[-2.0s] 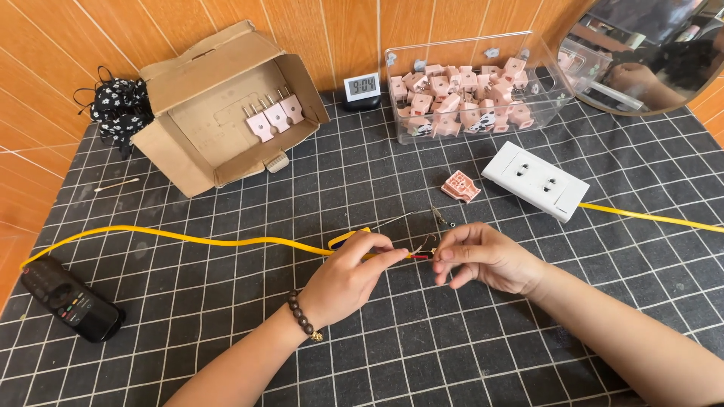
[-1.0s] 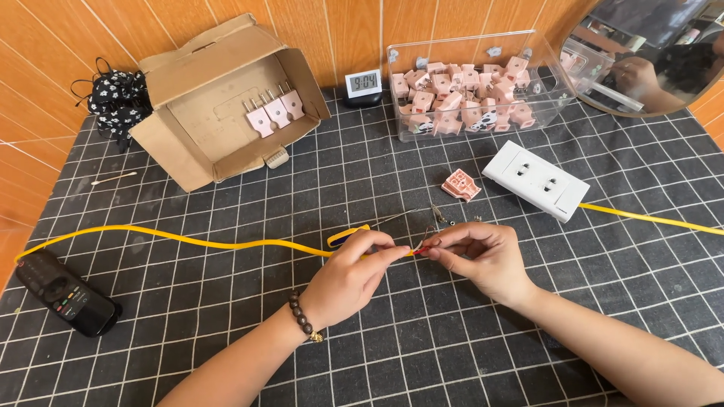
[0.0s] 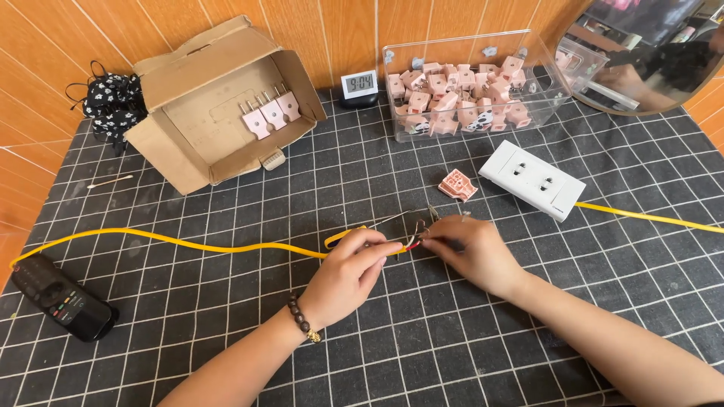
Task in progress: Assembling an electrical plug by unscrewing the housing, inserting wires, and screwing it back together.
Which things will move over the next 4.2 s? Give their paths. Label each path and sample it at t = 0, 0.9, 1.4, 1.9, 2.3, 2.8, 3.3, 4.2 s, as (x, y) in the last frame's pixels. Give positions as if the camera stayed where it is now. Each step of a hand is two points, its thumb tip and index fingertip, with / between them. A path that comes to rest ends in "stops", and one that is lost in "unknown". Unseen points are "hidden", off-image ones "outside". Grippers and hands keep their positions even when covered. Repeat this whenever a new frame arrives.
yellow-handled screwdriver: (355, 228) (355, 228) (355, 228) (361, 218) (366, 235) (366, 237) (367, 240) (373, 243)
metal plug pin: (421, 228) (430, 237) (433, 237) (432, 231) stops
left hand: (382, 257)/(400, 246) (384, 269)/(406, 265) (387, 273)/(406, 268) (350, 225)/(361, 210) (363, 232)/(370, 229) (367, 242)/(375, 234) (364, 243)/(369, 221) (368, 250)/(379, 240)
right hand: (427, 243)/(422, 239) (438, 231)/(430, 226) (432, 233)/(424, 229) (433, 223)/(428, 221) (433, 221)/(429, 218) (432, 224)/(429, 222) stops

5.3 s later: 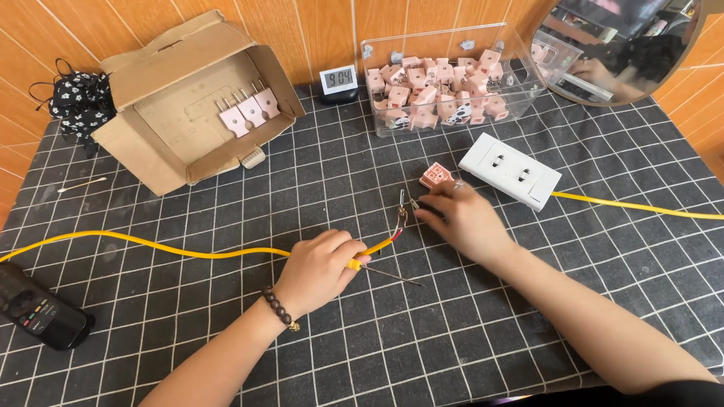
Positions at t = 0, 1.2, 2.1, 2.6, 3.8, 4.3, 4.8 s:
yellow-handled screwdriver: (354, 265) (358, 272) (351, 269) (354, 234) (350, 234) stops
metal plug pin: (415, 203) (414, 222) (419, 221) (421, 215) (418, 218) stops
left hand: (360, 261)/(364, 251) (366, 270)/(370, 261) (362, 263)/(365, 251) (355, 239)/(353, 227) (342, 236)/(349, 232) (351, 240)/(355, 230) (352, 242)/(361, 230)
right hand: (420, 212)/(422, 202) (414, 221)/(411, 215) (422, 220)/(414, 219) (423, 216)/(416, 210) (418, 221)/(415, 216) stops

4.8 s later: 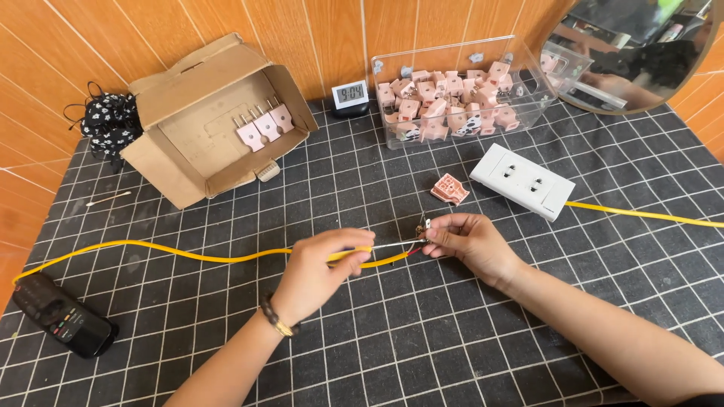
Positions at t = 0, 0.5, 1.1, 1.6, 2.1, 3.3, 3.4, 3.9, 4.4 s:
yellow electrical cable: (215, 259) (212, 261) (210, 266) (212, 267) (211, 269) (208, 282) stops
yellow-handled screwdriver: (360, 250) (358, 255) (323, 246) stops
pink plug housing base half: (449, 188) (449, 188) (449, 188) (444, 186) (448, 198) (429, 229) stops
left hand: (364, 254)/(373, 243) (360, 255)/(370, 244) (373, 266)/(384, 255) (372, 266)/(386, 252) (372, 267)/(387, 252) (374, 269)/(390, 254) (372, 269)/(388, 256) (375, 273)/(390, 258) (376, 273)/(391, 259)
right hand: (424, 234)/(424, 230) (422, 231)/(421, 228) (429, 235)/(428, 224) (450, 213)/(449, 193) (455, 211)/(455, 205) (426, 242)/(411, 218) (427, 243)/(412, 218) (422, 239)/(416, 221) (422, 233)/(414, 227)

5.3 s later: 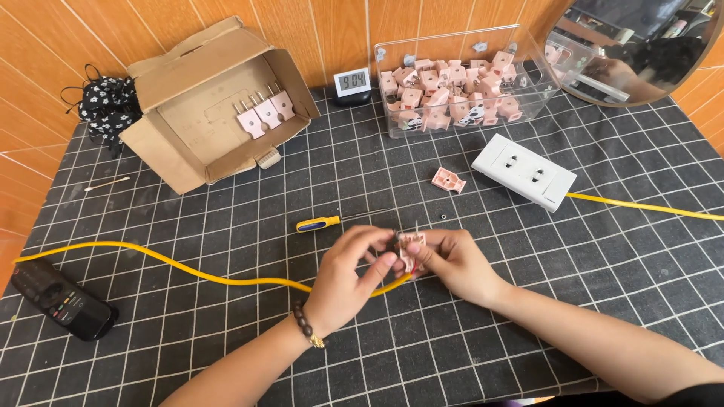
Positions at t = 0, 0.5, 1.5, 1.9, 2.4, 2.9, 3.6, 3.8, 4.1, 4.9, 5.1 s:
yellow electrical cable: (213, 278) (217, 288) (225, 290) (218, 290) (214, 288) (213, 283) (215, 276) (211, 276) (211, 273) (217, 283) (216, 283)
metal plug pin: (400, 237) (398, 242) (393, 252) (401, 243) (402, 241) hidden hidden hidden (437, 198) (412, 223) (410, 223)
metal plug pin: (416, 235) (409, 258) (405, 249) (412, 241) (414, 240) hidden hidden hidden (446, 201) (423, 222) (422, 222)
pink plug housing base half: (412, 250) (403, 268) (404, 269) (409, 262) (409, 259) (417, 255) (420, 250) (416, 248) (434, 225) (419, 242) (418, 243)
pink plug housing cover half: (448, 180) (448, 180) (395, 206) (376, 227) (381, 225) (409, 254) (415, 246) (415, 244) (432, 221) (417, 240) (415, 241)
left hand: (391, 254)/(391, 237) (395, 251)/(403, 244) (385, 218)/(389, 202) (369, 250)/(372, 243) (388, 249)/(381, 219) (417, 274)/(412, 251) (418, 277)/(422, 254) (386, 241)/(386, 232) (396, 262)/(402, 260) (390, 262)/(395, 251) (388, 260)/(392, 251)
right hand: (404, 244)/(391, 247) (392, 272)/(387, 279) (397, 268)/(389, 276) (401, 257)/(393, 269) (403, 252)/(394, 265) (400, 254)/(398, 263) (401, 263)/(400, 262) (401, 254)/(396, 250) (425, 218)/(412, 214) (409, 244)/(401, 246) (406, 249)/(399, 249)

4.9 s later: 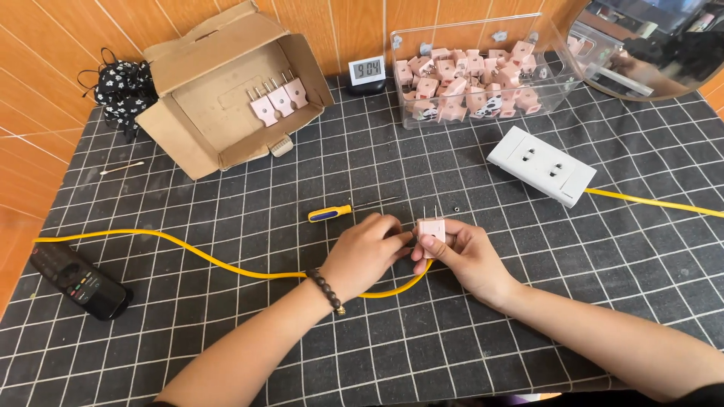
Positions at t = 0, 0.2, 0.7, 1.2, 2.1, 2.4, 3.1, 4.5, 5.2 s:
yellow electrical cable: (230, 268) (229, 268) (225, 263) (226, 263) (226, 263) (224, 263) (226, 263) (224, 230) (226, 226)
yellow-handled screwdriver: (343, 209) (343, 209) (343, 209) (343, 209) (343, 209) (343, 209) (343, 209) (380, 197) (384, 212)
pink plug housing base half: (432, 233) (431, 234) (423, 239) (419, 243) (405, 226) (411, 233) (425, 247) (453, 190) (454, 195)
pink plug housing cover half: (431, 231) (429, 232) (422, 237) (418, 241) (401, 229) (407, 235) (421, 249) (451, 190) (446, 194)
small dark screw: (407, 246) (406, 246) (422, 244) (417, 247) hidden hidden hidden (451, 193) (444, 199)
small metal nut: (456, 209) (456, 209) (456, 209) (456, 209) (456, 209) (456, 209) (437, 237) hidden hidden
left hand: (401, 253)/(406, 242) (399, 251)/(403, 242) (414, 248)/(419, 244) (425, 256)/(412, 225) (402, 225)/(406, 219) (407, 230)/(411, 221) (422, 245)/(423, 230) (385, 216)/(384, 202) (390, 223)/(389, 220)
right hand: (421, 235)/(413, 237) (418, 239)/(411, 240) (410, 256)/(406, 223) (414, 261)/(426, 200) (468, 210)/(462, 199) (463, 214)/(459, 207) (426, 238)/(421, 246) (441, 205)/(446, 195) (433, 208)/(444, 199)

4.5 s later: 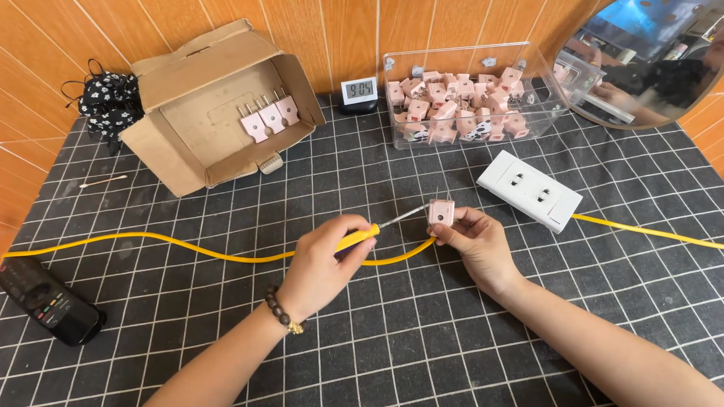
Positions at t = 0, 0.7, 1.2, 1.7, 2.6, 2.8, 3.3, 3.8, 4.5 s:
yellow-handled screwdriver: (365, 234) (369, 252) (381, 249) (379, 248) (377, 250) (375, 243) (385, 248) (372, 245) (370, 241)
pink plug housing cover half: (440, 214) (435, 218) (430, 221) stops
small dark screw: (440, 217) (432, 223) (428, 226) stops
left hand: (373, 241)/(372, 227) (378, 249)/(377, 245) (379, 257)/(382, 239) (382, 256)/(391, 254) (381, 256)/(391, 254) (373, 251)/(375, 241) (385, 261)/(392, 257) (374, 251)/(368, 229) (370, 250)/(382, 244)

